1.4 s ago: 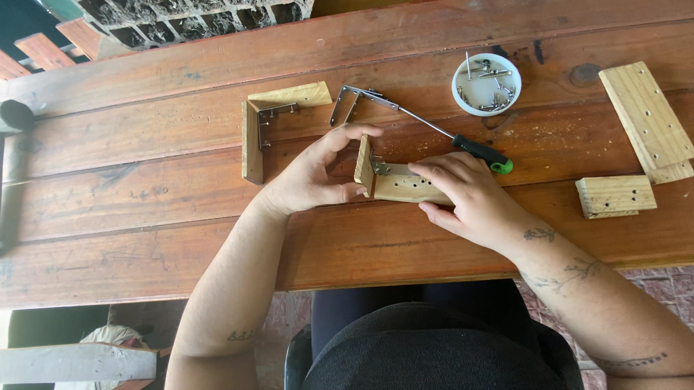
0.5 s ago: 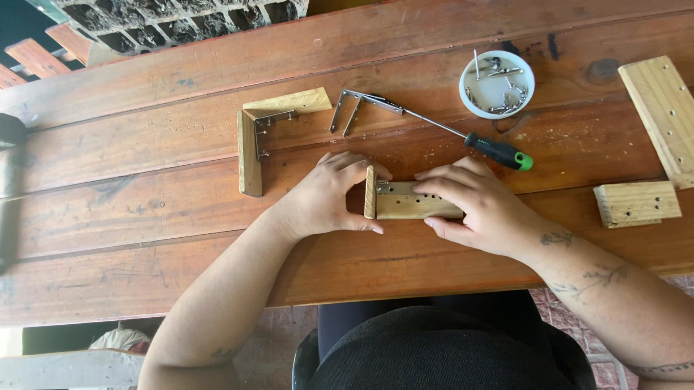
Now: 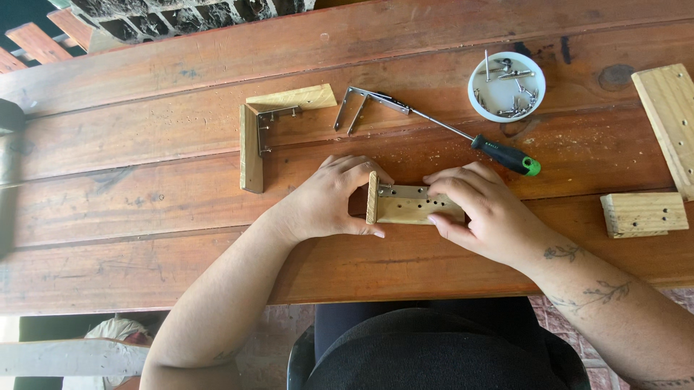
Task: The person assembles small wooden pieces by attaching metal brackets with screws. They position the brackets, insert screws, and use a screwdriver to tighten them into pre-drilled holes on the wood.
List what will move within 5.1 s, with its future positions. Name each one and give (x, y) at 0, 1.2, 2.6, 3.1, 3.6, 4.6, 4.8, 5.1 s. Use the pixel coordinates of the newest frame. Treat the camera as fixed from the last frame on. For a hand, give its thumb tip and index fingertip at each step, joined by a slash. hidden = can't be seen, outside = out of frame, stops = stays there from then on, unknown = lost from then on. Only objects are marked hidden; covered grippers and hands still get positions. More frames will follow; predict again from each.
small metal screw: hidden hidden hidden hidden hidden (399, 178) (391, 188) (390, 189)
left hand: (386, 245)/(388, 181) (387, 245)/(382, 182) (385, 241)/(381, 186) (383, 245)/(381, 188) (385, 239)/(380, 187) (386, 243)/(379, 178) (388, 245)/(374, 180) (385, 243)/(372, 182)
right hand: (429, 216)/(425, 196) (433, 222)/(424, 194) (483, 177)/(485, 156) (532, 73)/(523, 58) (477, 99)/(474, 92) (400, 174)/(401, 167) (399, 184)/(398, 181) (398, 190)/(398, 185)

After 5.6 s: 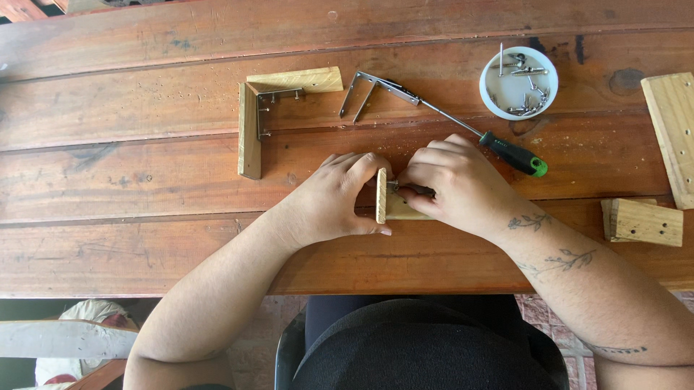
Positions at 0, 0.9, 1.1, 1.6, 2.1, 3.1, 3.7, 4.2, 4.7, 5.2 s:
green and black screwdriver: (497, 145) (497, 145) (497, 145) (498, 143) (538, 85) (476, 93) (466, 98) (462, 117) (458, 126) (445, 123)
left hand: (389, 238)/(378, 176) (385, 237)/(382, 176) (383, 236)/(384, 176) (390, 235)/(388, 180) stops
right hand: (402, 189)/(415, 188) (399, 191)/(413, 189) (401, 193)/(411, 183) (494, 160)/(503, 132) (536, 106)/(560, 78) (449, 108)/(464, 18) (441, 109)/(458, 30) (432, 134)/(448, 53) (423, 132)/(437, 58) (397, 141)/(422, 57)

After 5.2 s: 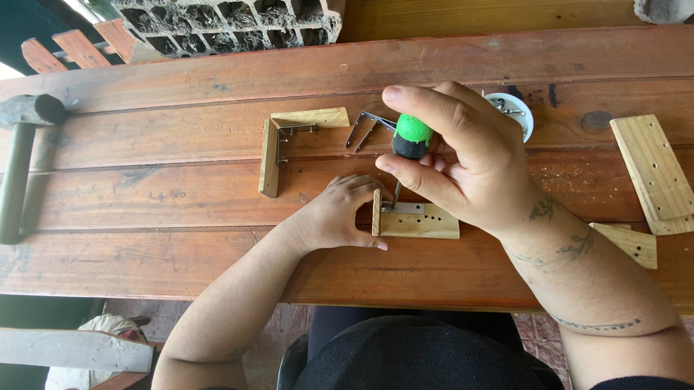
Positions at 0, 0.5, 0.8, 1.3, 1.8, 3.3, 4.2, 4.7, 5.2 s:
green and black screwdriver: (410, 143) (413, 137) (411, 134) (413, 149) (407, 148) (408, 143) (394, 155) (405, 158) (404, 145)
left hand: (387, 252)/(388, 202) (387, 252)/(390, 202) (386, 252)/(391, 204) (387, 251)/(390, 196) (385, 251)/(382, 204) (386, 251)/(384, 201) (386, 250)/(382, 202) (386, 250)/(394, 189) (387, 249)/(389, 197)
right hand: (379, 158)/(392, 98) (387, 154)/(398, 95) (405, 154)/(399, 98) (386, 167)/(402, 120) (397, 162)/(384, 101) (401, 164)/(388, 112) (398, 176)/(368, 118) (378, 179)/(380, 118) (387, 167)/(377, 112)

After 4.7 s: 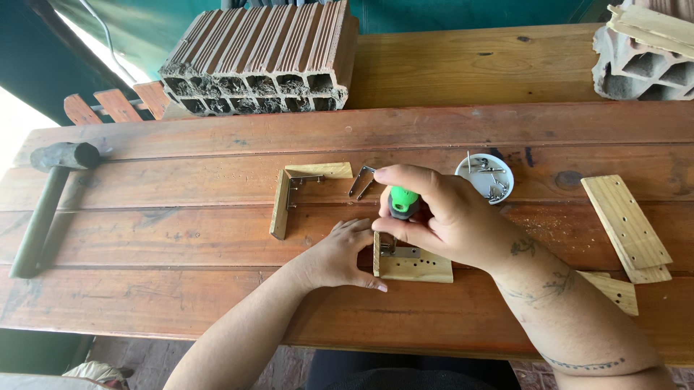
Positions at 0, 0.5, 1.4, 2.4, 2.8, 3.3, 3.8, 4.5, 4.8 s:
green and black screwdriver: (402, 207) (401, 197) (407, 197) (409, 204) (406, 209) (403, 199) (415, 200) (406, 195) (407, 193)
left hand: (386, 292)/(393, 236) (387, 292)/(389, 243) (386, 292)/(392, 242) (386, 292)/(393, 238) (386, 294)/(387, 249) stops
right hand: (380, 224)/(382, 175) (387, 214)/(379, 170) (386, 223)/(399, 185) (382, 225)/(400, 174) (412, 222)/(391, 181) (387, 219)/(396, 176) (390, 203)/(401, 164) (395, 213)/(394, 166) (389, 211)/(398, 164)

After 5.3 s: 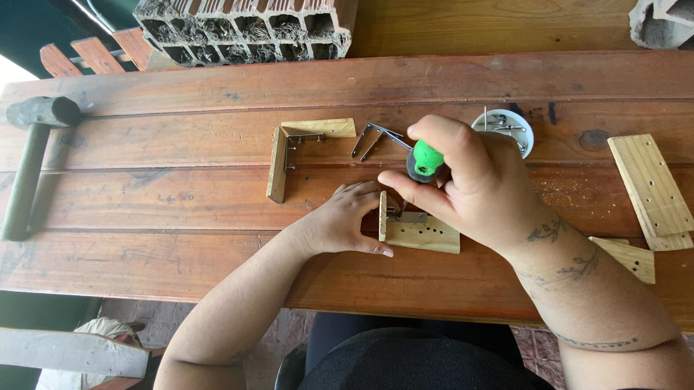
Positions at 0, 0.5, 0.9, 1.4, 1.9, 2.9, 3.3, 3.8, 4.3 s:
green and black screwdriver: (423, 167) (429, 150) (420, 166) (424, 150) (430, 167) (421, 158) (416, 167) (415, 176) (425, 146)
left hand: (392, 258)/(397, 202) (390, 259)/(395, 210) (391, 261)/(391, 212) (389, 258)/(390, 209) (390, 259)/(391, 211) (390, 258)/(394, 211) (392, 258)/(389, 213) (394, 258)/(390, 214) (391, 258)/(397, 212)
right hand: (387, 179)/(417, 132) (423, 164)/(419, 123) (396, 183)/(421, 139) (398, 169)/(415, 121) (413, 187)/(402, 126) (391, 171)/(435, 121) (411, 185)/(401, 134) (407, 197)/(402, 154) (406, 168)/(418, 112)

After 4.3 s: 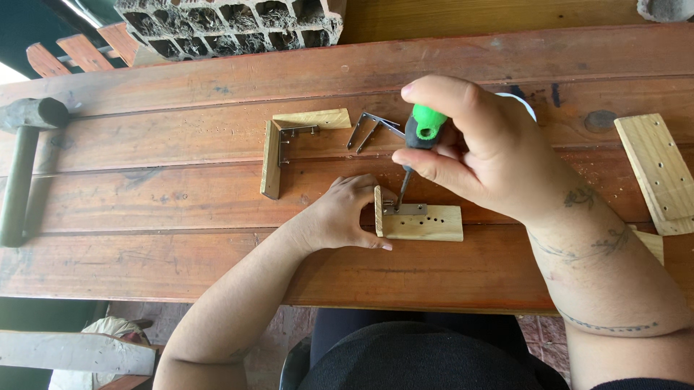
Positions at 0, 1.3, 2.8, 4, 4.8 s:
green and black screwdriver: (421, 134) (474, 163) (474, 189) stops
right hand: (401, 159)/(411, 99) (472, 175)/(498, 185) (544, 140)/(541, 136) (505, 133)/(513, 139) (466, 153)/(474, 155)

